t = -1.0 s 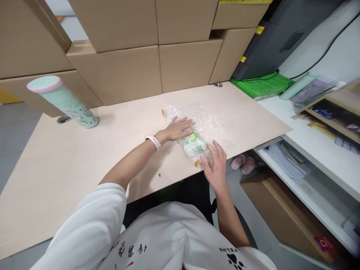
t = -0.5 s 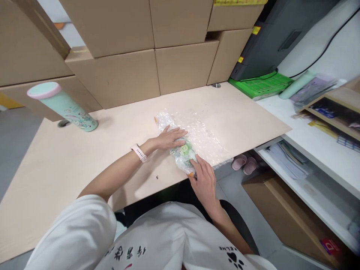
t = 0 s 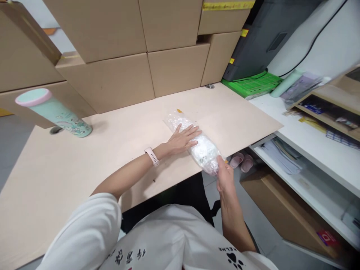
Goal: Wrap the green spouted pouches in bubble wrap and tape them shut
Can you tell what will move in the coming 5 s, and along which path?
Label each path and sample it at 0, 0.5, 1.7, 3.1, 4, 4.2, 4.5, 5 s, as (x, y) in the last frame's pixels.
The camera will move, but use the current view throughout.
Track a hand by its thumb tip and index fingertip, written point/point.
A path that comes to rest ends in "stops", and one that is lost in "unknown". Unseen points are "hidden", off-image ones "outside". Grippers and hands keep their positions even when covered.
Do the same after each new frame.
green spouted pouch: (204, 151) (204, 156) (175, 149) (158, 145) (157, 151) (158, 152) (159, 152) (156, 156)
clear bubble wrap sheet: (195, 143) (195, 144) (175, 153) (157, 146) (159, 141) (160, 141) (162, 142) (169, 130)
left hand: (198, 142)/(202, 133) (199, 144)/(202, 135) (166, 149)/(163, 126) (158, 152)/(153, 135) (146, 147)/(144, 138) (145, 151)/(141, 139) (148, 152)/(149, 143) (137, 146)/(136, 137)
right hand: (218, 155)/(212, 165) (224, 160)/(215, 163) (181, 164)/(178, 161) (155, 155)/(151, 135) (159, 146)/(156, 137) (174, 141)/(175, 130) (174, 147)/(179, 131) (177, 122)/(169, 112)

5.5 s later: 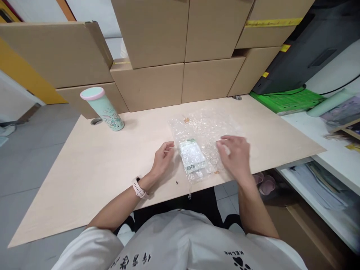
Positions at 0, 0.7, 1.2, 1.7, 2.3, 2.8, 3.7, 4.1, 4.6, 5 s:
green spouted pouch: (192, 156) (168, 162) (189, 155) (187, 155) (185, 157) (185, 157) (185, 156) (186, 156) (187, 155) (189, 154)
clear bubble wrap sheet: (205, 143) (202, 150) (217, 144) (217, 144) (217, 144) (217, 144) (216, 144) (218, 144) stops
left hand: (173, 149)/(174, 144) (152, 137)/(153, 133) (165, 147)/(167, 142) (179, 171)/(178, 143) (178, 172)/(179, 145) unknown
right hand: (218, 143)/(216, 143) (181, 171)/(176, 156) (203, 156)/(201, 153) (187, 158)/(188, 143) (183, 156)/(186, 143) (185, 159)/(184, 147) unknown

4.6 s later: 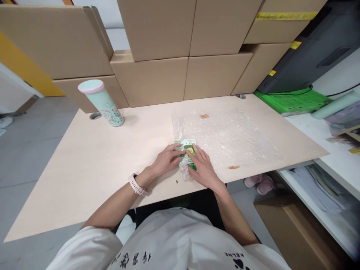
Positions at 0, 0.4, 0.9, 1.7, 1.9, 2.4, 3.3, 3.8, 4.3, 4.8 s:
green spouted pouch: (188, 154) (190, 153) (189, 153) (212, 148) (213, 149) (200, 155) (199, 154) (208, 153) (213, 152) (214, 153)
clear bubble wrap sheet: (222, 143) (222, 142) (223, 143) (218, 134) (218, 135) (224, 149) (224, 149) (221, 145) (219, 142) (220, 142)
left hand: (181, 158)/(187, 153) (182, 157)/(185, 153) (170, 153)/(182, 149) (213, 135)/(213, 135) (213, 135)/(214, 136) (209, 153)/(213, 143) (200, 160)/(197, 161) (213, 173)/(212, 158) (220, 176)/(223, 165) (223, 175)/(225, 165)
right hand: (188, 165)/(186, 149) (176, 180)/(176, 173) (189, 169)/(182, 168) (228, 151)/(227, 147) (229, 150)/(226, 149) (214, 170)/(212, 169) (207, 163)/(207, 165) (206, 165)/(204, 162) (230, 166)/(223, 161) (224, 170)/(220, 162)

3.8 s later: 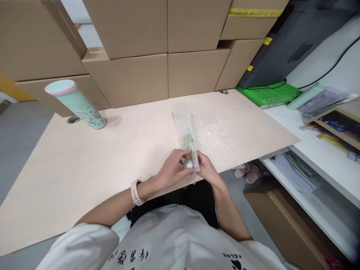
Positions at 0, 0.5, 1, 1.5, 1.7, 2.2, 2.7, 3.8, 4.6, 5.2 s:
green spouted pouch: (190, 150) (197, 148) (198, 149) (187, 159) (186, 161) (197, 158) (211, 152) (193, 178) (185, 150) (172, 146)
clear bubble wrap sheet: (202, 141) (202, 138) (204, 138) (188, 147) (188, 149) (194, 144) (202, 141) (191, 168) (185, 154) (172, 148)
left hand: (193, 169)/(192, 154) (204, 171)/(206, 160) (206, 170)/(208, 160) (186, 191)/(203, 175) (182, 185)/(199, 166) (205, 174)/(193, 163) (214, 140)/(213, 131) (197, 155)/(199, 143) (175, 152)/(182, 139) (171, 147)/(165, 129)
right hand: (188, 161)/(187, 159) (212, 161)/(206, 156) (206, 165)/(203, 158) (205, 168)/(196, 167) (202, 165)/(197, 165) (222, 172)/(210, 161) (222, 156)/(224, 161) (202, 186)/(197, 185) (193, 162)/(194, 166) (171, 147)/(170, 132)

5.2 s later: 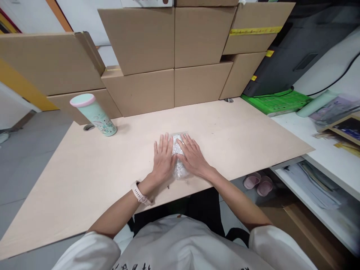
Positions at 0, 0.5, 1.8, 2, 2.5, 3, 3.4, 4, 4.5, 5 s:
green spouted pouch: (178, 152) (179, 152) (174, 158) (190, 159) (171, 156) (176, 155) (182, 159) (173, 156) stops
clear bubble wrap sheet: (178, 154) (179, 154) (174, 145) (186, 147) (188, 145) (195, 147) (198, 148) stops
left hand: (178, 153)/(172, 136) (179, 157)/(177, 142) (162, 152)/(160, 142) (163, 153)/(161, 145) (165, 144)/(172, 144) (165, 153)/(159, 138) (171, 158)/(173, 152) (148, 147)/(149, 137) (161, 156)/(164, 153) (160, 167)/(165, 158)
right hand: (178, 154)/(177, 139) (177, 154)/(175, 140) (200, 153)/(201, 143) (212, 147)/(215, 139) (188, 166)/(177, 156) (178, 159)/(177, 145) (194, 157)/(191, 150) (190, 171)/(185, 160) (176, 166)/(178, 150) (177, 162)/(177, 148)

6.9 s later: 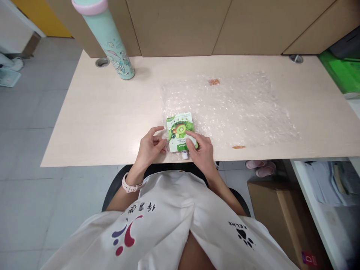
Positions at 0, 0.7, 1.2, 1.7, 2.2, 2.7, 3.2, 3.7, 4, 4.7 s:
green spouted pouch: (181, 133) (181, 133) (209, 123) (212, 128) (202, 133) (200, 132) (200, 135) (203, 142) (218, 133) (220, 134)
clear bubble wrap sheet: (225, 115) (226, 114) (237, 111) (235, 112) (239, 125) (235, 123) (236, 123) (232, 125) stops
left hand: (167, 140)/(165, 129) (172, 142)/(169, 130) (213, 159)/(222, 142) (220, 153)/(231, 143) (206, 160)/(215, 158) (208, 161)/(216, 158) (196, 152)/(196, 132) (205, 165)/(200, 134) (229, 163)/(240, 148) (223, 151)/(224, 137)
right hand: (187, 139)/(184, 134) (186, 143)/(184, 133) (204, 144)/(196, 146) (225, 148)/(219, 145) (219, 149)/(213, 147) (205, 137)/(200, 123) (205, 133)/(201, 120) (205, 129)/(197, 125) (223, 133)/(215, 135) (237, 136)/(229, 130)

